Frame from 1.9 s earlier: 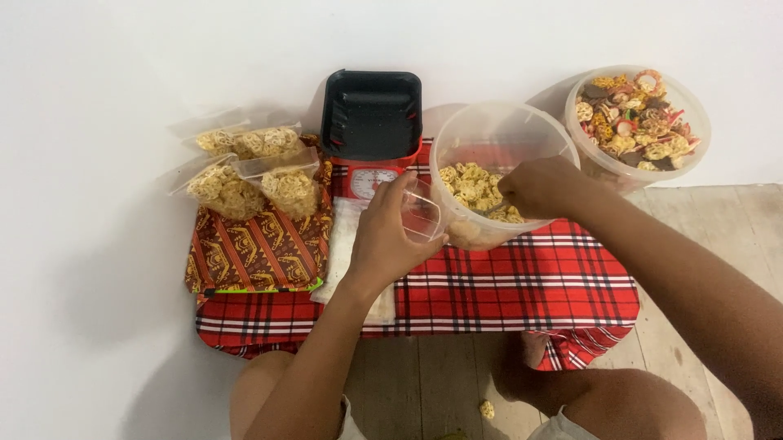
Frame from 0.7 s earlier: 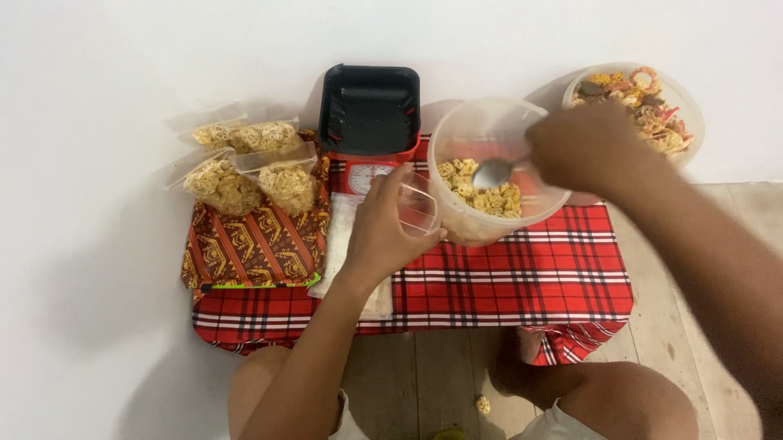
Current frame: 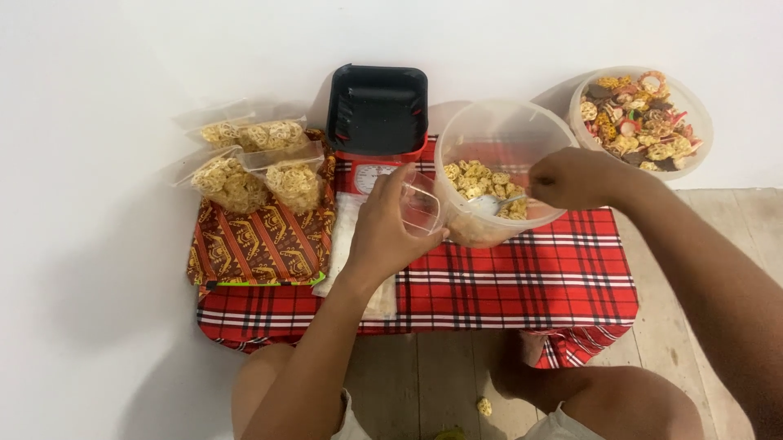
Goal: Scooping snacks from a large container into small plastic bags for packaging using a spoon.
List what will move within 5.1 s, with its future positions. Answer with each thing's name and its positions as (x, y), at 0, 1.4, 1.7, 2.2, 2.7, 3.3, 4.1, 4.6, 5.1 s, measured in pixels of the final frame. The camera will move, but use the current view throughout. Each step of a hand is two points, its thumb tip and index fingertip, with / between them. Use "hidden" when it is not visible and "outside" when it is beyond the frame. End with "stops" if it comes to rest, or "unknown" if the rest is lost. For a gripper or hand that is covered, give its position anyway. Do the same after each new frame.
metal spoon: (504, 202) hidden hidden (457, 254) (447, 253) (443, 253) (451, 254) (445, 254) (454, 260)
small clear zip bag, partly filled: (420, 210) (440, 263) (440, 260) (441, 255) (440, 254) (438, 255) (441, 254) (437, 255) (445, 260)
left hand: (449, 239)/(415, 165) (410, 256)/(415, 254) (410, 255)/(409, 257) (411, 245)/(410, 245) stops
right hand: (539, 192)/(554, 200) (481, 257)/(472, 253) (481, 258)/(474, 257) (488, 241)/(484, 243) (488, 249)/(478, 242) (478, 248)/(468, 246) (492, 252)/(484, 254) (479, 253)/(469, 249) (494, 252)/(491, 256)

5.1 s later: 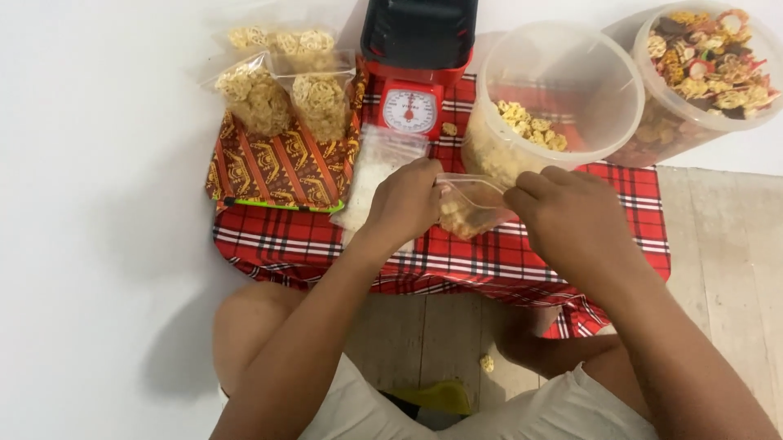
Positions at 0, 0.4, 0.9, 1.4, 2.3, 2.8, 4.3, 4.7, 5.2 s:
metal spoon: (483, 204) (474, 195) (501, 190) (581, 130) (594, 138) (586, 140) (568, 140) (588, 122) (608, 90)
small clear zip bag, partly filled: (471, 205) (466, 203) (471, 202) (470, 208) (455, 163) (465, 173) (453, 160) (462, 173) (459, 167)
left hand: (439, 190)/(435, 189) (438, 191)/(435, 190) (435, 190)/(434, 185) (526, 231)/(418, 165) (470, 191)/(437, 129) (479, 199)/(457, 139) (472, 186)/(433, 127) (475, 199)/(447, 131) (475, 190)/(451, 122)
right hand: (529, 199)/(524, 204) (515, 194)/(504, 195) (561, 204)/(543, 188) (639, 124)/(637, 117) (668, 118)/(656, 122) (649, 122)/(643, 150) (628, 121)/(623, 134) (671, 107)/(659, 137) (714, 65)/(716, 93)

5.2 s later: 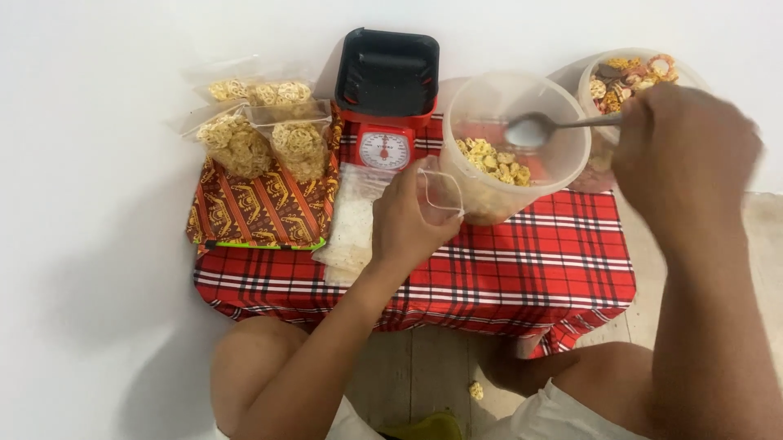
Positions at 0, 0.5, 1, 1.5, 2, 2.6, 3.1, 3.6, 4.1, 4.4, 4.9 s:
metal spoon: (563, 125) (526, 167) (519, 167) (527, 123) (512, 151) (521, 162) (509, 160) (516, 149) (546, 139) (523, 147) (531, 144)
small clear zip bag, partly filled: (438, 198) (459, 203) (459, 203) (459, 203) (452, 199) (429, 191) (430, 191) (429, 191) (438, 194) (443, 198) (430, 186)
left hand: (455, 218)/(428, 158) (482, 221)/(463, 164) (478, 222)/(466, 172) (475, 224)/(459, 169) (470, 220)/(454, 171) (446, 211)/(428, 160) (448, 208)/(430, 162) (447, 210)/(429, 165) (449, 222)/(434, 163) (458, 223)/(437, 169) (447, 212)/(426, 158)
right hand: (646, 103)/(652, 125) (533, 160)/(548, 161) (540, 152)/(544, 145) (551, 112)/(565, 114) (538, 149)/(531, 143) (571, 137)/(564, 145) (545, 140)/(545, 140) (563, 134)/(557, 141) (608, 117)/(598, 132) (595, 115)/(586, 122) (598, 126)/(584, 126)

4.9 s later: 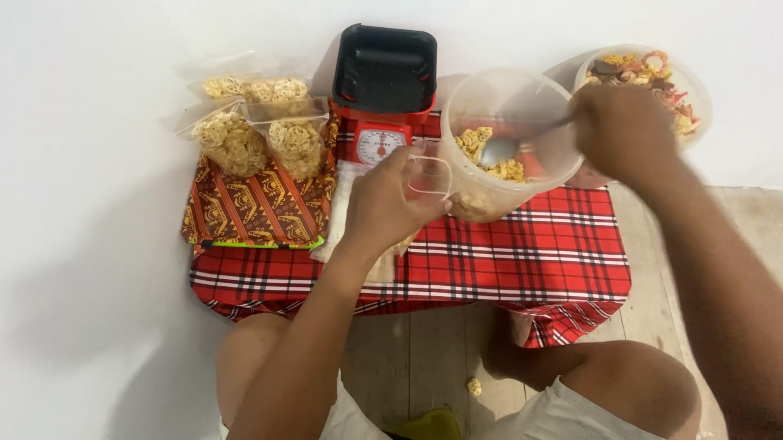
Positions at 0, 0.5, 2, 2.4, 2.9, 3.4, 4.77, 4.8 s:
metal spoon: (526, 138) (504, 155) (476, 186) (472, 208) (478, 216) (471, 225) (465, 231) (465, 232)
small clear zip bag, partly filled: (427, 182) (423, 181) (458, 215) (452, 231) (457, 233) (457, 236) stops
left hand: (445, 207)/(423, 153) (452, 202)/(422, 152) (487, 230)/(443, 186) (422, 234)/(435, 212) (425, 229)/(421, 230) stops
right hand: (593, 120)/(579, 120) (535, 136)/(532, 145) (516, 172)/(520, 179) (509, 203)/(506, 210) (515, 208)/(509, 213) (511, 222)/(505, 223) (501, 225)/(489, 223) (501, 225)/(489, 224)

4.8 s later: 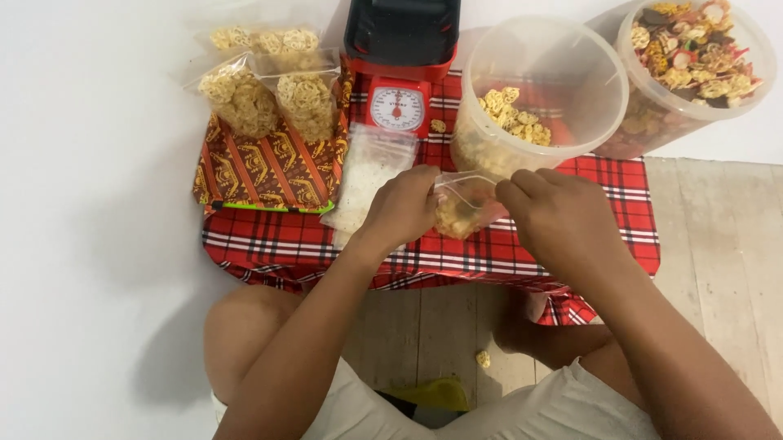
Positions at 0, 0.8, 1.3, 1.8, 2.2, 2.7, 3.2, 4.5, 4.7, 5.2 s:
metal spoon: (480, 199) (483, 205) (475, 200) (481, 203) (478, 198) (470, 209) (481, 203) (589, 71) (538, 98) (520, 85)
left hand: (435, 197)/(431, 197) (433, 197)/(432, 197) (433, 195)/(435, 197) (433, 199)/(431, 197) (432, 200)/(434, 187) (438, 198)/(434, 195) (433, 203)/(438, 194) (438, 228)/(448, 185) (446, 231)/(464, 182) (480, 231)/(479, 180)
right hand: (520, 192)/(507, 192) (519, 188)/(509, 193) (510, 191)/(498, 192) (527, 193)/(512, 197) (513, 197)/(503, 200) (513, 193)/(505, 196) (521, 202)/(513, 192) (673, 60)/(675, 66) (584, 72)/(594, 79) (549, 74)/(549, 70)

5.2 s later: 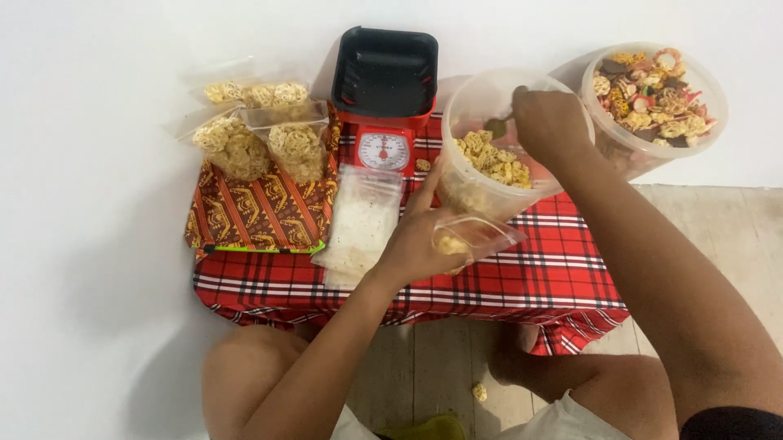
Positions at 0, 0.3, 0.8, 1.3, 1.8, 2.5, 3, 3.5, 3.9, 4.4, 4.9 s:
metal spoon: (504, 121) (493, 138) (533, 169) (530, 117) (526, 134) (520, 157) (528, 165) (529, 156) (531, 148) (533, 136) (533, 136)
small clear zip bag, partly filled: (472, 241) (480, 233) (491, 228) (490, 239) (487, 240) (497, 229) (467, 223) (482, 184) (474, 159) (433, 133) (469, 120)
left hand: (474, 264)/(470, 215) (479, 247)/(471, 220) (486, 251)/(474, 220) (484, 257)/(485, 220) (486, 253)/(488, 216) (495, 243)/(487, 216) (472, 230)/(459, 191) (467, 218)/(447, 148) (451, 180)/(449, 167) (430, 128)/(422, 140) (457, 142)/(444, 123)
right hand: (530, 111)/(530, 106) (515, 141)/(506, 129) (553, 142)/(555, 147) (564, 106)/(561, 106) (513, 154)/(497, 152) (551, 143)/(551, 140) (548, 149)/(538, 143) (479, 207)/(473, 180) (467, 172)/(463, 169) (452, 148)/(452, 142) (475, 121)/(470, 140)

